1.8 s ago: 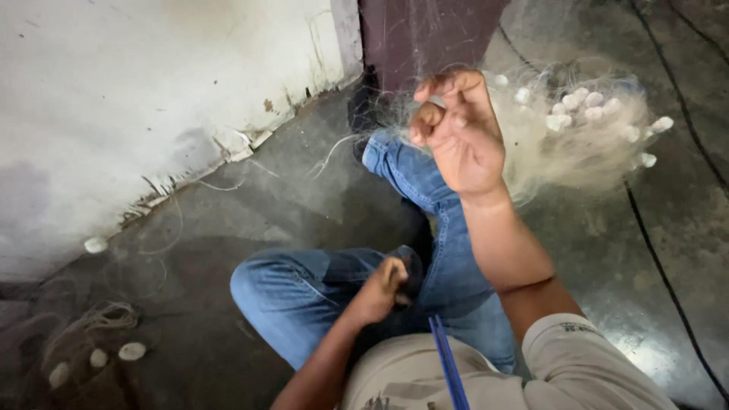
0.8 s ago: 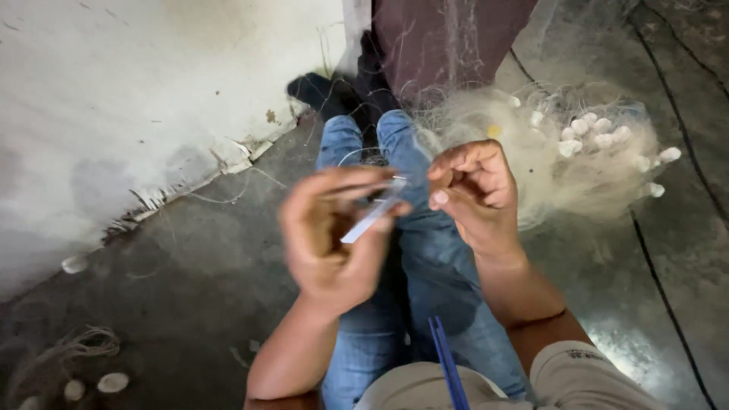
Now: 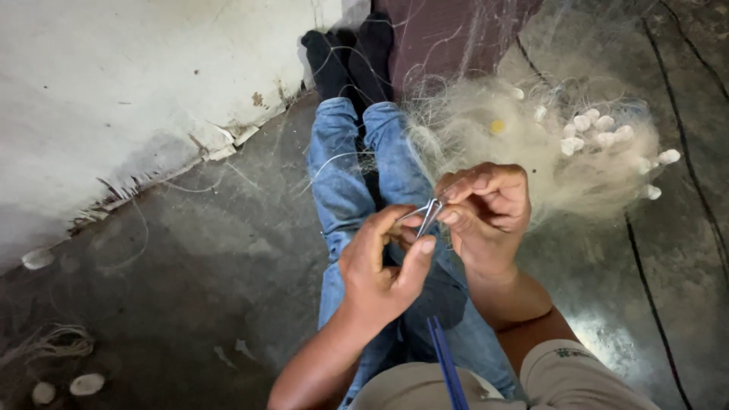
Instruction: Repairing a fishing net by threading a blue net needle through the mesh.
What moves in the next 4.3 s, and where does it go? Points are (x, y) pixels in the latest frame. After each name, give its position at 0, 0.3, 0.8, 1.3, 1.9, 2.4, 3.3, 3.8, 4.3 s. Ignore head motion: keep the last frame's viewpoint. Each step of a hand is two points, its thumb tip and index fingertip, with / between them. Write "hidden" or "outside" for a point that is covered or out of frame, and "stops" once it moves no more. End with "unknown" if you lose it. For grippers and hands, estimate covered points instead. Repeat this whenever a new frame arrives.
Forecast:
metal nail clipper: (425, 218) (427, 216) (425, 219) (421, 219) (338, 182) (280, 234) (171, 314) (159, 332) (95, 333)
translucent fishing net with white floats: (530, 142) (536, 141) (535, 141) (537, 142) (541, 150) (543, 153) (534, 156) (535, 158) (540, 171)
left hand: (428, 234)/(411, 206) (431, 235)/(412, 208) (429, 232)/(416, 210) (425, 233)/(421, 214) (334, 209)/(361, 183) (279, 248)/(314, 227) (168, 324)/(209, 300) (161, 342)/(198, 317) (92, 338)/(128, 318)
right hand: (439, 210)/(482, 190) (438, 213)/(481, 195) (436, 216)/(477, 201) (431, 219)/(469, 203) (454, 187)/(457, 156) (423, 180)/(413, 163) (363, 106)/(358, 94) (357, 246)/(351, 246) (441, 172)/(391, 143)

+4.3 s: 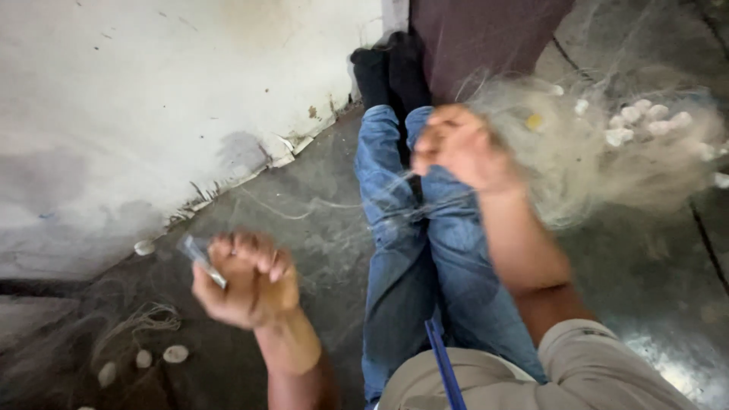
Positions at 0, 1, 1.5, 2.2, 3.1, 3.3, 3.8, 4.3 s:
metal nail clipper: (203, 261) (293, 204) (302, 204) (297, 199) (305, 225) (300, 226) (312, 216) (328, 208)
translucent fishing net with white floats: (575, 148) (576, 142) (588, 135) (574, 139) (573, 132) (573, 133) (557, 169) (559, 168)
left hand: (200, 266)/(225, 251) (283, 211)/(316, 198) (290, 207)/(325, 195) (286, 203)/(320, 191) (297, 234)/(332, 218) (293, 235)/(328, 221) (301, 222)/(337, 207) (318, 213)/(355, 202)
right hand: (470, 139)/(426, 121) (453, 198)/(441, 208) (531, 105)/(515, 109) (499, 126)/(483, 128) (385, 171)/(337, 149) (391, 167)/(378, 166) (461, 157)/(420, 93) (486, 117)/(479, 118)

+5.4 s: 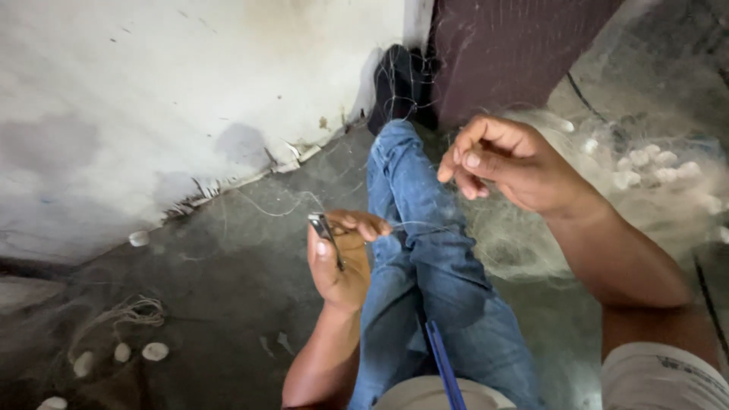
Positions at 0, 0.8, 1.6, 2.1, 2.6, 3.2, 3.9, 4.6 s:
metal nail clipper: (326, 237) (346, 248) (311, 265) (340, 206) (339, 227) (319, 232) (306, 214) (307, 211)
translucent fishing net with white floats: (575, 177) (587, 189) (605, 185) (601, 187) (590, 186) (588, 183) (596, 180) (591, 176)
left hand: (317, 243)/(350, 227) (336, 253)/(369, 242) (307, 283)/(334, 263) (327, 213)/(370, 211) (328, 233)/(369, 227) (308, 237)/(347, 228) (296, 218)/(334, 213) (295, 214)/(334, 208)
right hand: (466, 161)/(460, 161) (474, 162)/(464, 168) (482, 169)/(472, 169) (465, 180)/(444, 142) (464, 216)/(424, 161) (488, 194)/(494, 192) (472, 163)/(482, 155) (468, 178)/(472, 166)

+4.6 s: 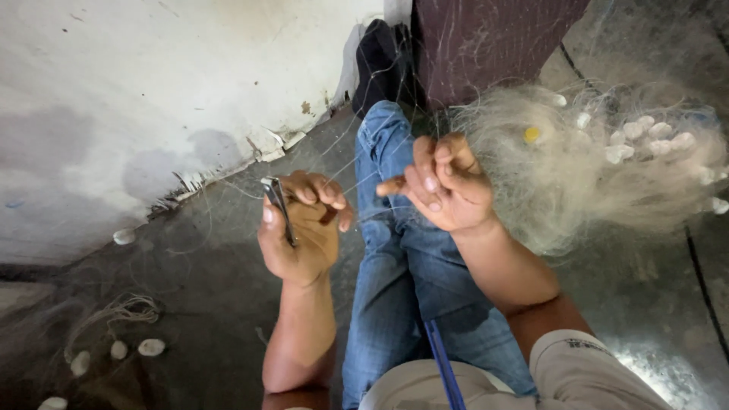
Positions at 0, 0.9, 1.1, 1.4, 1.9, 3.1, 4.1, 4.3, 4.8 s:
metal nail clipper: (279, 207) (305, 255) (333, 288) (371, 228) (373, 213) (369, 209) (379, 225) (376, 219) (373, 216)
translucent fishing net with white floats: (569, 159) (560, 158) (552, 157) (548, 158) (533, 159) (526, 158) (541, 156) stops
left hand: (267, 212)/(308, 203) (320, 272)/(320, 237) (349, 287)/(327, 251) (381, 243)/(352, 225) (378, 226)/(352, 207) (377, 221)/(361, 207) (387, 233)/(362, 219) (386, 226)/(364, 215) (376, 220)/(363, 212)
right hand: (445, 166)/(447, 154) (453, 186)/(458, 160) (455, 184)/(462, 157) (447, 187)/(461, 159) (443, 193)/(452, 161) (431, 198)/(437, 161) (448, 179)/(448, 143) (447, 180)/(449, 146) (444, 183)/(449, 146)

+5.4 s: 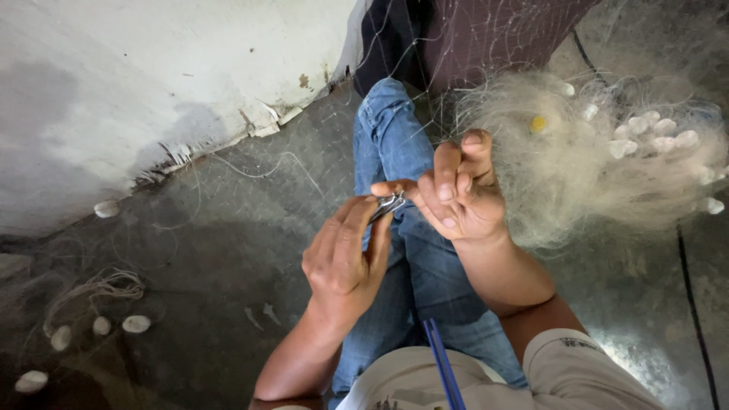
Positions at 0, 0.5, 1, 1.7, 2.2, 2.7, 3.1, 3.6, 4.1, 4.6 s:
metal nail clipper: (387, 205) (381, 209) (346, 230) (320, 192) (309, 204) (301, 209) (302, 205) (282, 226) (426, 190) (432, 175)
translucent fishing net with white floats: (575, 150) (573, 152) (576, 152) (581, 147) (580, 147) (577, 147) (585, 149) (589, 145) (593, 143) (595, 139)
left hand: (387, 209)/(377, 201) (381, 218)/(373, 210) (353, 246)/(363, 229) (364, 192)/(352, 190) (360, 188)/(340, 193) (348, 188)/(331, 195) (345, 176)/(331, 186) (312, 226)/(313, 199) (432, 199)/(422, 174) (439, 181)/(420, 158)
right hand: (465, 177)/(475, 139) (462, 181)/(469, 138) (484, 147)/(486, 101) (485, 143)/(490, 108) (457, 163)/(449, 143) (433, 179)/(423, 175) (471, 159)/(461, 168) (493, 156)/(475, 162) (504, 161)/(482, 164) (499, 168)/(476, 170)

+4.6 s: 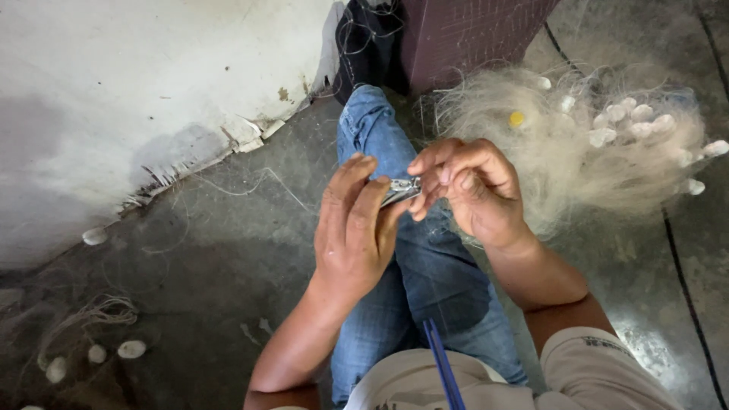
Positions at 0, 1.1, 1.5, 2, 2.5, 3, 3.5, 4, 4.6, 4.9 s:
metal nail clipper: (400, 190) (392, 189) (393, 189) (389, 192) (363, 197) (379, 189) (369, 200) (410, 216) (437, 193) (445, 194)
translucent fishing net with white floats: (556, 143) (549, 145) (549, 145) (552, 147) (552, 147) (553, 146) (564, 146) (576, 147) stops
left hand: (408, 195)/(386, 175) (396, 192)/(382, 179) (389, 193)/(384, 181) (383, 196)/(380, 183) (375, 208)/(350, 190) (386, 202)/(383, 180) (382, 212)/(370, 188) (415, 232)/(399, 203) (447, 201)/(434, 178) (454, 199)/(438, 180)
right hand: (467, 178)/(446, 180) (457, 181)/(439, 184) (455, 183)/(437, 187) (454, 184)/(436, 190) (476, 164)/(457, 167) (468, 146)/(452, 151) (491, 129)/(477, 132) (500, 144)/(484, 142) (498, 147)/(479, 153) (501, 150)/(480, 154)

